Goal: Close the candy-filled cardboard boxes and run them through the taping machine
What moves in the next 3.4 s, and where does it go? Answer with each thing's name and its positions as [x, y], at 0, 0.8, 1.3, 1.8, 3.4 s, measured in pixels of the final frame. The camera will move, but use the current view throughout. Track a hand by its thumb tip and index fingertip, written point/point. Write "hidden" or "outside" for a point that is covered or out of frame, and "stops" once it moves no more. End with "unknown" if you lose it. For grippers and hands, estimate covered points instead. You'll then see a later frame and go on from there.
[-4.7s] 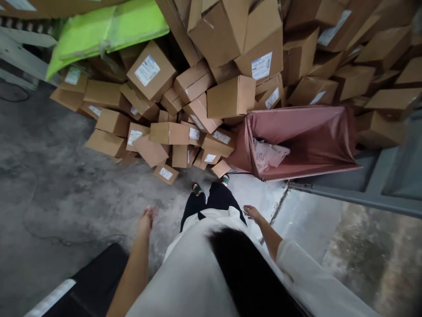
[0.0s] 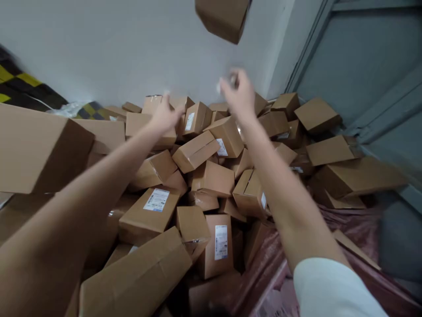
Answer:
narrow taped box with label: [196, 151] [198, 148] [208, 163] [211, 69] hidden
small labelled cardboard box: [226, 137] [226, 137] [226, 137] [226, 137] [207, 70]
left hand: [185, 119]/[168, 105] [193, 170]/[184, 146] [173, 207]/[206, 167] [150, 142]/[140, 109] [162, 186]/[160, 163]
right hand: [222, 85]/[230, 75] [214, 181]/[227, 177] [205, 202]/[233, 178] [209, 113]/[220, 95] [208, 149]/[210, 120]

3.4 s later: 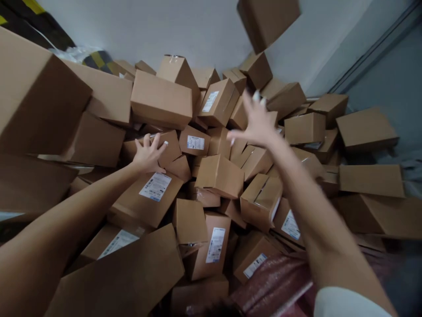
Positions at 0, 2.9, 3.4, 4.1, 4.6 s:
small taped box with label: hidden hidden outside [26, 188] [19, 184]
plain taped cardboard box: hidden [107, 203] [107, 203] [90, 214] [96, 208]
left hand: [164, 170]/[167, 144] [138, 174]/[136, 139] [109, 210]/[116, 190] [37, 207]/[45, 184] [7, 204]/[27, 173]
right hand: [228, 142]/[242, 106] [234, 67]/[239, 54] [159, 179]/[175, 162] [92, 210]/[71, 185] [134, 223]/[103, 195]

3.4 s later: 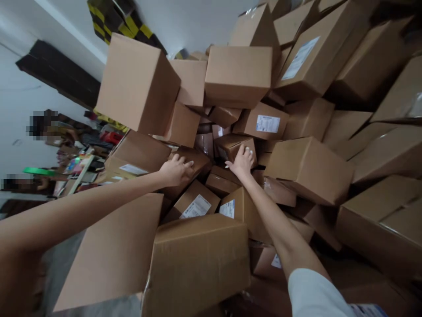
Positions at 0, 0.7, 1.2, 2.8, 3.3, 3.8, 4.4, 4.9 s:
small taped box with label: [135, 157] [147, 154] [143, 152] [146, 148] [141, 134] [135, 135] [136, 140] [133, 139]
plain taped cardboard box: [188, 172] [175, 179] [179, 176] [180, 175] [180, 177] [179, 172] [179, 166] [172, 169]
left hand: [186, 179]/[191, 164] [152, 167]/[154, 153] [141, 163]/[147, 145] [156, 157]/[148, 138] [141, 151]/[143, 147] [127, 155]/[127, 146] [140, 159]/[138, 139] [128, 140]/[126, 131]
right hand: [223, 160]/[240, 145] [177, 177]/[166, 156] [202, 194]/[183, 167] [186, 160]/[207, 169] [190, 162]/[203, 169] unknown

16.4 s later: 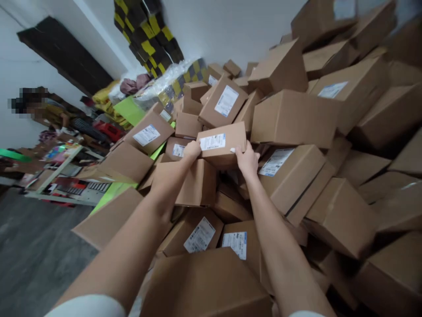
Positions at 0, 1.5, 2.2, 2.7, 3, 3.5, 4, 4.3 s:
plain taped cardboard box: [190, 182] outside hidden hidden hidden hidden hidden hidden
small plain cardboard box: hidden [182, 189] [195, 180] [191, 180] [190, 180] [193, 181] [183, 183] [189, 182]
left hand: [201, 142]/[197, 143] outside unknown
right hand: [236, 147]/[244, 142] [270, 41]/outside [209, 189]/[220, 180] [205, 184]/[215, 179] [203, 185]/[214, 182] [208, 180]/[215, 181] [201, 188]/[207, 200] [208, 186]/[212, 192]

